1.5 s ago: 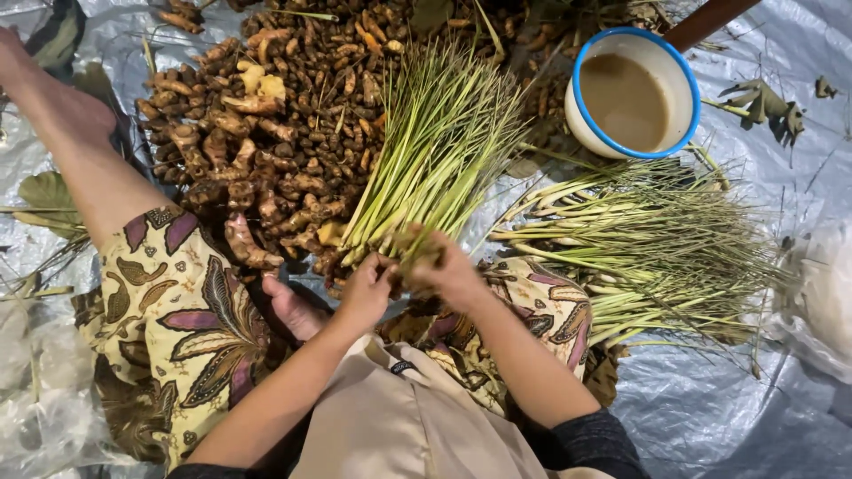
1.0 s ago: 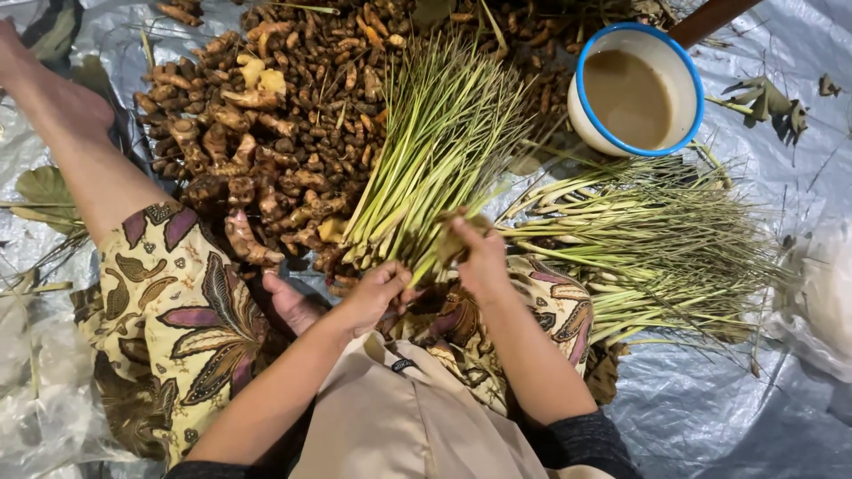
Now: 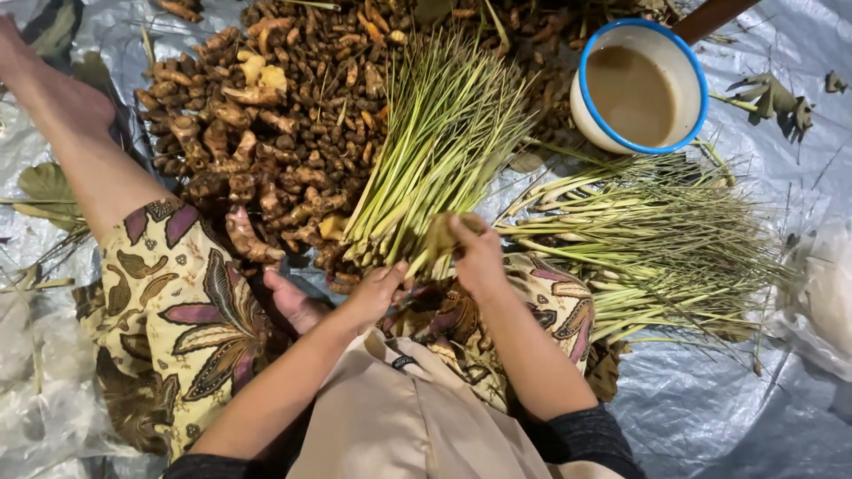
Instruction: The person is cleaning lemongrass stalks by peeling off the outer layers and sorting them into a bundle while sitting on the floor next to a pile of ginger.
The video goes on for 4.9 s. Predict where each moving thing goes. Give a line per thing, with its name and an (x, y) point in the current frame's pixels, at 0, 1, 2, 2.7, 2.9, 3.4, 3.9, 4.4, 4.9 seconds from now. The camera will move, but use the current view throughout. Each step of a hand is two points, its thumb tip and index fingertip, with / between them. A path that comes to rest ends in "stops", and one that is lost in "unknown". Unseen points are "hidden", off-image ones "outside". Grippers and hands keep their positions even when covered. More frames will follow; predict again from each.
brown scrubbing sponge: (451, 232) (443, 241) (528, 202) (558, 169) (564, 163) (610, 182) (555, 252) (571, 249) (603, 240)
lemongrass stalk: (466, 210) (472, 201) (474, 212) (414, 164) hidden hidden hidden hidden hidden
lemongrass stalk: hidden hidden hidden hidden hidden (646, 187) (570, 232) (565, 241) (463, 190)
left hand: (398, 265)/(407, 289) (407, 271)/(394, 268) (405, 282)/(406, 302) (394, 233)/(394, 212) (393, 242)/(391, 212) (402, 235)/(400, 206) (482, 280)/(479, 245) (478, 278)/(474, 272) (425, 259)/(434, 270)
right hand: (446, 213)/(453, 215) (431, 232)/(442, 233) (533, 180)/(534, 186) (557, 191)/(574, 150) (568, 183)/(569, 152) (598, 178)/(605, 184) (524, 246)/(537, 241) (546, 238)/(557, 233) (621, 226)/(629, 230)

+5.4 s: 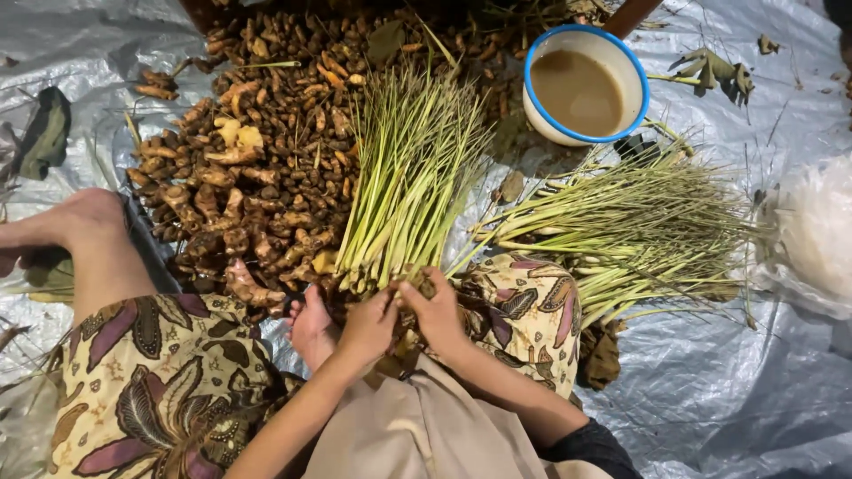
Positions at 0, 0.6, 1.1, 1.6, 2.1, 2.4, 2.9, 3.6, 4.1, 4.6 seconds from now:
brown scrubbing sponge: (417, 285) (423, 272) (453, 265) (399, 283) (459, 248) (437, 258) (428, 271) (399, 288) (455, 249) (400, 287)
lemongrass stalk: (435, 236) (438, 230) (465, 244) (430, 237) (466, 236) (449, 223) (455, 225) (435, 237) (466, 230) (439, 238)
left hand: (398, 304)/(401, 301) (403, 301)/(410, 325) (411, 313)/(408, 339) (384, 300)/(389, 297) (412, 309)/(422, 337) (396, 301)/(408, 316) (394, 296)/(397, 326) (382, 298)/(394, 329) (406, 313)/(410, 334) (380, 299)/(390, 326)
right hand: (399, 280)/(406, 266) (425, 281)/(412, 242) (458, 240)/(458, 238) (379, 292)/(384, 264) (461, 233)/(461, 236) (438, 235)/(423, 225) (417, 258)/(415, 256) (376, 301)/(374, 280) (454, 236)/(450, 235) (378, 286)/(382, 282)

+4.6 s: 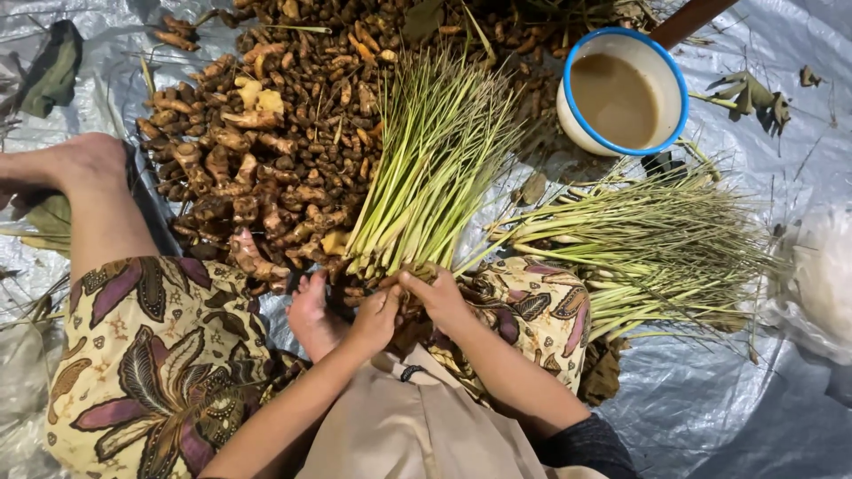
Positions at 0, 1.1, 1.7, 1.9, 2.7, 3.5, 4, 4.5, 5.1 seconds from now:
brown scrubbing sponge: (419, 277) (471, 248) (417, 274) (433, 271) (432, 272) (597, 218) (542, 225) (579, 220) (419, 285)
lemongrass stalk: (462, 232) (482, 237) (448, 227) (449, 229) (458, 231) (465, 242) (391, 171) hidden hidden
lemongrass stalk: hidden hidden hidden hidden hidden hidden hidden (605, 213) (476, 209)
left hand: (395, 287)/(402, 315) (422, 302)/(418, 339) (396, 288)/(404, 311) (404, 286)/(399, 319) (401, 289)/(410, 322) (359, 287)/(360, 312) (382, 246)/(370, 231) (388, 256)/(379, 226) (387, 298)/(391, 284)
right hand: (397, 273)/(401, 270) (473, 233)/(466, 238) (395, 287)/(400, 261) (421, 259)/(419, 253) (408, 268)/(412, 263) (628, 204)/(618, 210) (524, 227)/(540, 233) (562, 202)/(577, 208) (400, 283)/(400, 264)

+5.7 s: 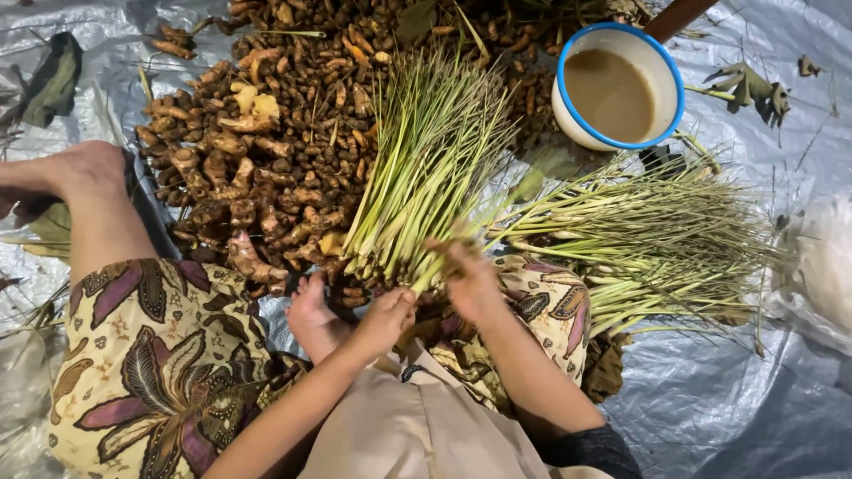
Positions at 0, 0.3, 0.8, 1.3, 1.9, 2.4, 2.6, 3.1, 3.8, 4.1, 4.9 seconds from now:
brown scrubbing sponge: (454, 254) (440, 265) (435, 265) (485, 243) (421, 278) (480, 244) (438, 259) (471, 242) (470, 241) (526, 216) (522, 240)
lemongrass stalk: (483, 224) (482, 226) (473, 209) (495, 226) (478, 222) (499, 226) (487, 217) (481, 225) (481, 222) (511, 234) (381, 154)
left hand: (410, 292)/(412, 317) (399, 282)/(372, 312) (411, 294)/(401, 310) (418, 309)/(413, 337) (387, 283)/(400, 309) (408, 292)/(409, 311) (398, 283)/(401, 306) (420, 292)/(416, 325) (428, 306)/(426, 331) (434, 325)/(410, 340) (367, 235)/(353, 219)
right hand: (450, 246)/(453, 235) (442, 246)/(435, 244) (416, 266)/(418, 256) (492, 223)/(487, 224) (407, 272)/(414, 265) (479, 224)/(479, 225) (421, 256)/(425, 242) (469, 226)/(470, 225) (462, 226)/(472, 222) (528, 194)/(537, 202) (516, 262)/(519, 242)

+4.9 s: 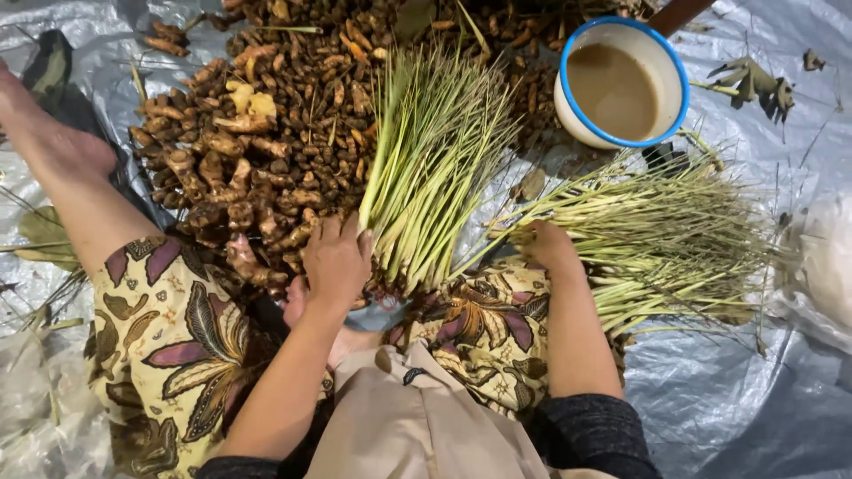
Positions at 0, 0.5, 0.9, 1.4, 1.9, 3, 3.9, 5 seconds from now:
brown scrubbing sponge: (524, 236) (521, 226) (503, 227) (404, 278) (450, 242) (414, 266) (425, 263) (437, 255)
lemongrass stalk: hidden hidden (498, 209) (356, 202) (386, 205) (442, 198) (490, 203) (476, 204)
left hand: (368, 231)/(354, 215) (358, 229)/(356, 211) (383, 246)/(392, 234) (400, 282)/(393, 285) (402, 276)/(407, 274) (402, 280)/(408, 288) (405, 275)/(408, 299) (412, 276)/(418, 305)
right hand: (519, 258)/(522, 238) (519, 237)/(523, 221) (494, 214)/(497, 208) (414, 292)/(408, 242) (466, 223)/(458, 211) (396, 278)/(403, 242) (419, 256)/(417, 246) (433, 240)/(437, 240)

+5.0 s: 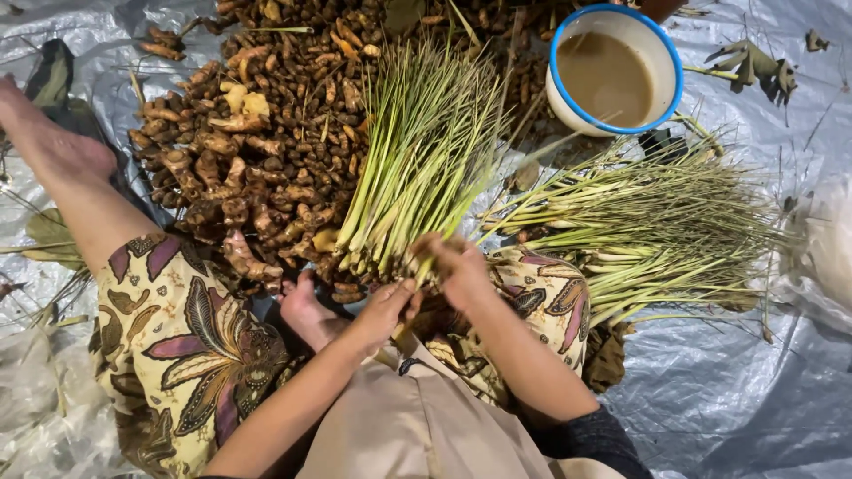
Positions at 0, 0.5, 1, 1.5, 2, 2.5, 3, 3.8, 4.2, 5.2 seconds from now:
brown scrubbing sponge: (433, 254) (418, 272) (506, 214) (558, 214) (581, 215) (437, 278) (472, 262) (523, 239) (421, 271) (514, 241)
lemongrass stalk: (470, 201) (456, 199) (448, 216) (380, 199) hidden hidden hidden hidden hidden hidden
lemongrass stalk: hidden hidden hidden hidden (614, 194) (466, 215) (436, 232) (394, 164) (461, 182) (504, 228)
left hand: (409, 276)/(416, 305) (408, 289)/(415, 312) (394, 285)/(398, 306) (363, 255)/(345, 275) (344, 251)/(348, 271) (427, 301)/(418, 308) (412, 292)/(411, 304) (392, 271)/(397, 277) (415, 296)/(411, 309) (403, 317)/(408, 312)
right hand: (428, 239)/(433, 239) (408, 264)/(406, 258) (507, 202)/(501, 200) (553, 225)/(553, 201) (571, 207)/(575, 195) (430, 283)/(421, 270) (418, 296)/(410, 284) (521, 231)/(543, 211) (412, 273)/(412, 253) (510, 219)/(518, 230)

